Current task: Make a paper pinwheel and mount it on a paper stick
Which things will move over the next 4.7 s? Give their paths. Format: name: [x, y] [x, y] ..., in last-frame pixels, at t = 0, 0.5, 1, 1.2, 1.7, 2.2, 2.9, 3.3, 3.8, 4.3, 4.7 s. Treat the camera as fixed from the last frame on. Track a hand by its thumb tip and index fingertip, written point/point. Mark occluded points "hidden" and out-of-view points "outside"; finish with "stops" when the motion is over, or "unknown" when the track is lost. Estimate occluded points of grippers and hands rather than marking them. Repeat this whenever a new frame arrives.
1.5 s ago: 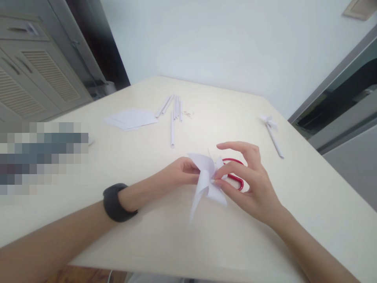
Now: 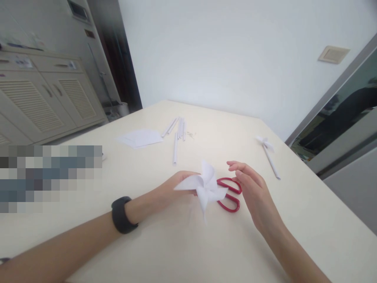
white paper pinwheel head: [204, 187] [206, 186] [202, 188] [204, 189] [205, 195] [203, 184] [203, 185] [206, 189] [211, 185] [218, 181] [218, 180]
left hand: [206, 193]/[205, 193] [206, 193]/[209, 188] [207, 187]/[211, 183] [207, 191]/[214, 184] [205, 196]/[214, 189] [203, 183]/[205, 182] [204, 185]/[204, 186] [208, 193]/[209, 193] [208, 191]/[209, 188] [179, 161]/[181, 158] [166, 153]/[169, 148]
right hand: [237, 170]/[231, 173] [227, 179]/[222, 182] [221, 188]/[215, 184] [217, 201]/[215, 193] [214, 201]/[216, 204] [227, 179]/[224, 180] [215, 192]/[213, 195] [216, 192]/[215, 195] [221, 186]/[220, 189] [228, 180]/[228, 185] [226, 182]/[227, 186]

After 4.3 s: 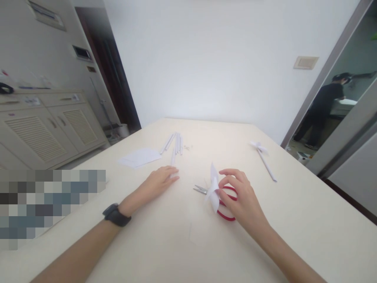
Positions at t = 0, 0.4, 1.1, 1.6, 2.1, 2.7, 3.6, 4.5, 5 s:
white paper pinwheel head: [213, 191] [212, 190] [210, 191] [216, 185] [217, 181] [218, 181] [217, 182] [212, 167] [189, 148]
rolled white paper stick: [173, 160] [170, 162] [174, 179] [177, 192] [179, 194] [181, 195] [182, 197] [181, 195] [181, 192]
left hand: [177, 176]/[180, 173] [165, 169]/[168, 164] [175, 181]/[182, 176] [191, 183]/[199, 179] [195, 190]/[203, 182] [195, 195]/[203, 185] [198, 193]/[207, 189] [192, 186]/[203, 182] [185, 175]/[193, 168]
right hand: [222, 190]/[222, 194] [221, 191]/[221, 195] [220, 192]/[220, 197] [225, 182]/[226, 186] [228, 179]/[230, 182] [224, 181]/[221, 181] [221, 182]/[218, 179] [224, 180]/[221, 182] [198, 228]/[190, 210]

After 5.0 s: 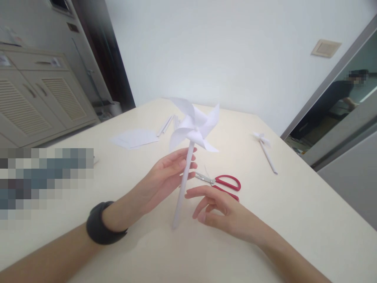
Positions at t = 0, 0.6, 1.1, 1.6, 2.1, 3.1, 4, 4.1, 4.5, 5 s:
white paper pinwheel head: [196, 128] [187, 136] [210, 124] [187, 179] [187, 179] [186, 180] [205, 177] [205, 177] [207, 178] [208, 178]
rolled white paper stick: [185, 179] [197, 188] [221, 164] [217, 161] [203, 172] [215, 174] [157, 227] stops
left hand: [188, 160]/[197, 153] [194, 169]/[197, 165] [169, 144]/[183, 134] [178, 149]/[186, 141] [178, 156]/[185, 149] [189, 184]/[201, 176] [207, 183]/[208, 186] [207, 182]/[209, 187] [209, 189]/[212, 187] [210, 190]/[219, 186]
right hand: [200, 217]/[190, 198] [196, 209]/[190, 202] [225, 175]/[220, 175] [225, 175]/[222, 176] [212, 189]/[208, 191] [221, 182]/[218, 178] [214, 189]/[212, 189] [215, 188]/[213, 190] [215, 189]/[214, 190] [220, 188]/[216, 189]

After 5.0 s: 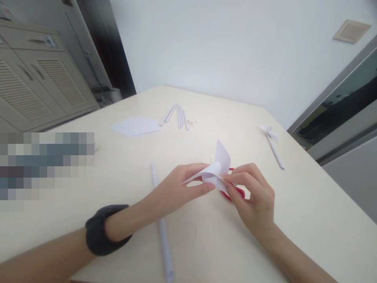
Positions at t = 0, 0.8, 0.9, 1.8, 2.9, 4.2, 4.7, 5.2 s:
white paper pinwheel head: [216, 171] [218, 171] [219, 171] [213, 176] [212, 177] [215, 177] [220, 182] [218, 184]
left hand: [218, 184]/[227, 180] [215, 187]/[226, 169] [211, 185]/[221, 165] [213, 176]/[212, 178] [214, 178]/[213, 182] [210, 175]/[211, 176] [206, 178]/[213, 179] [208, 180]/[214, 184]
right hand: [228, 182]/[224, 183] [228, 179]/[226, 178] [229, 176]/[228, 176] [224, 182]/[222, 184] [224, 184]/[221, 187] [226, 180]/[226, 185] [225, 179]/[226, 186] [221, 180]/[221, 189]

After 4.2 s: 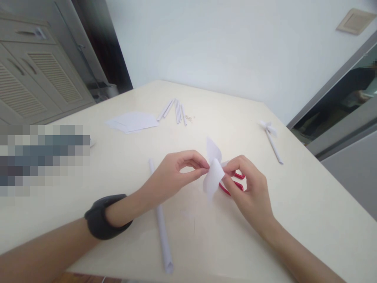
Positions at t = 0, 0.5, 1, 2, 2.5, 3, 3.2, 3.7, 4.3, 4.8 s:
white paper pinwheel head: [214, 171] [219, 176] [216, 178] [211, 174] [215, 175] [215, 176] [210, 175] [211, 173] [216, 173] [220, 171]
left hand: [209, 169]/[210, 170] [204, 172]/[212, 173] [207, 174]/[212, 178] [209, 175]/[211, 178] [211, 174]/[211, 176] [209, 174]/[209, 176] [208, 169]/[209, 171] [211, 174]/[221, 170] [216, 175]/[213, 179] [212, 170]/[208, 172]
right hand: [224, 174]/[224, 179] [223, 174]/[224, 180] [220, 174]/[219, 183] [217, 178]/[217, 181] [217, 176]/[219, 178] [216, 176]/[217, 181] [219, 170]/[217, 171] [220, 182]/[215, 168] [217, 181]/[219, 176] [219, 176]/[216, 173]

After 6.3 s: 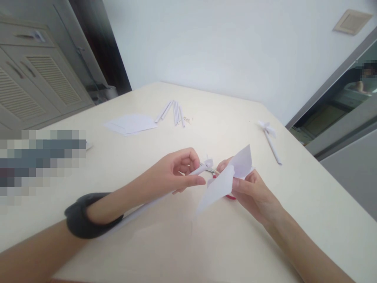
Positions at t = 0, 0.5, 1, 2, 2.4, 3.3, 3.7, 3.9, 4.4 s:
white paper pinwheel head: [230, 175] [227, 176] [229, 183] [228, 173] [226, 171] [193, 138] [194, 138] [192, 136] [189, 163]
rolled white paper stick: [162, 197] [165, 198] [170, 217] [179, 223] [182, 219] [187, 209] [197, 208] [203, 207] [206, 202]
left hand: [210, 179]/[196, 174] [211, 186]/[201, 180] [209, 184]/[210, 175] [215, 190]/[217, 182] [214, 186]/[215, 173] [196, 154]/[197, 155] [199, 155]/[198, 158] [196, 156]/[194, 155] [184, 143]/[196, 137]
right hand: [228, 180]/[223, 173] [225, 180]/[221, 175] [228, 182]/[226, 175] [224, 178]/[222, 172] [223, 173]/[221, 169] [218, 171]/[208, 168] [195, 205]/[186, 190] [198, 199]/[192, 194] [201, 197]/[195, 194]

